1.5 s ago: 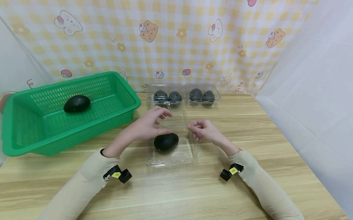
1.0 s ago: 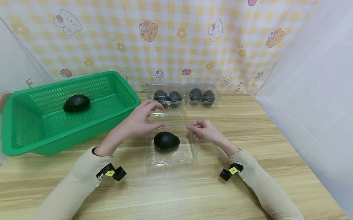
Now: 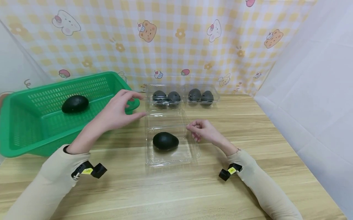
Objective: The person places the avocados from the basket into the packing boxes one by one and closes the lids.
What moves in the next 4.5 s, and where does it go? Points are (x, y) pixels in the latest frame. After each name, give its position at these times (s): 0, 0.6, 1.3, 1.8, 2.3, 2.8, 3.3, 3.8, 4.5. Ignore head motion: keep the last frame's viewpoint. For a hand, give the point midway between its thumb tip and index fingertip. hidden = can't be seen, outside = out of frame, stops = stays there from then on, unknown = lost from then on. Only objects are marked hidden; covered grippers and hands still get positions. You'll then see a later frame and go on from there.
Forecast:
left hand: (142, 105) (126, 97) (110, 81) (93, 71) (83, 71) (74, 75) (72, 84) (74, 94) (75, 103)

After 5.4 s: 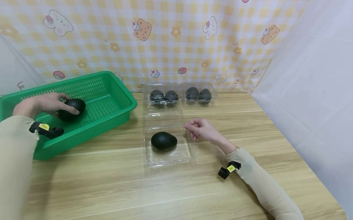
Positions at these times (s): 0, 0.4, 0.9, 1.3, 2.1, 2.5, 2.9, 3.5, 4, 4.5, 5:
dark avocado: (72, 109) (72, 103) (69, 92) (72, 86) (88, 78) (97, 80) (104, 81) (124, 89) (140, 101) (158, 116) (170, 130)
left hand: (69, 105) (69, 99) (65, 87) (71, 83) (85, 73) (95, 76) (103, 79) (125, 87) (141, 100) (158, 115) (171, 130)

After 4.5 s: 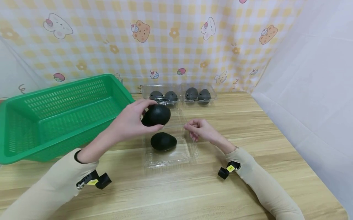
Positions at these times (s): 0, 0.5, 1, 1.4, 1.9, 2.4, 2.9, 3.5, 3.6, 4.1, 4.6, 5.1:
dark avocado: (163, 141) (163, 141) hidden hidden hidden (157, 142) (157, 148) stops
dark avocado: (157, 117) (169, 130) (176, 140) (181, 146) (182, 148) (180, 148) (180, 149) (179, 149) stops
left hand: (157, 116) (170, 130) (179, 142) (183, 148) (184, 148) (182, 149) (182, 148) (183, 144) (182, 143) (176, 134) (162, 126) (148, 124)

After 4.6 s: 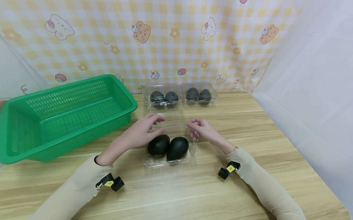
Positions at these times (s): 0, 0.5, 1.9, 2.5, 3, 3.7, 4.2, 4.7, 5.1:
dark avocado: (158, 145) (158, 145) (159, 146) (162, 149) (161, 149) (161, 143) (161, 140) (161, 139) (161, 137)
dark avocado: (178, 149) (178, 149) (179, 150) (181, 153) (181, 152) (180, 147) (179, 145) (180, 143) (179, 142)
clear plastic clamshell box: (169, 146) (170, 146) (171, 146) (172, 149) (172, 148) (171, 142) (171, 139) stops
left hand: (163, 126) (149, 124) (144, 133) (146, 137) (147, 135) (146, 126) (146, 123) stops
right hand: (185, 125) (184, 125) (186, 127) (188, 129) (189, 129) (189, 123) (189, 120) stops

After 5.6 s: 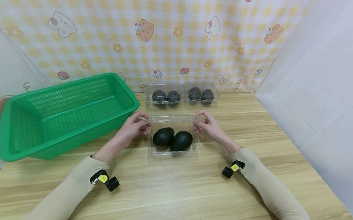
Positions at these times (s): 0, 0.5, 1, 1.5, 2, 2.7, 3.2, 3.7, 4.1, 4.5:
dark avocado: (163, 137) (163, 139) (163, 139) (164, 139) (164, 132) (164, 128) stops
dark avocado: (181, 141) (181, 143) (181, 142) (182, 142) (182, 135) (181, 131) stops
clear plastic clamshell box: (173, 136) (172, 138) (172, 139) (172, 139) (173, 132) (173, 128) stops
left hand: (146, 120) (146, 122) (146, 127) (146, 132) (147, 125) (147, 131) (149, 140) stops
right hand: (193, 120) (195, 122) (196, 125) (196, 136) (195, 129) (196, 129) (196, 135) (194, 138) stops

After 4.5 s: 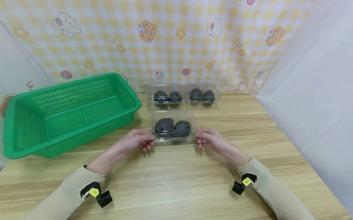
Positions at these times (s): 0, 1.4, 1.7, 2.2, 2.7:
left hand: (152, 141) (150, 140) (149, 136) (147, 134) unknown
right hand: (194, 137) (193, 136) (190, 134) (189, 132) unknown

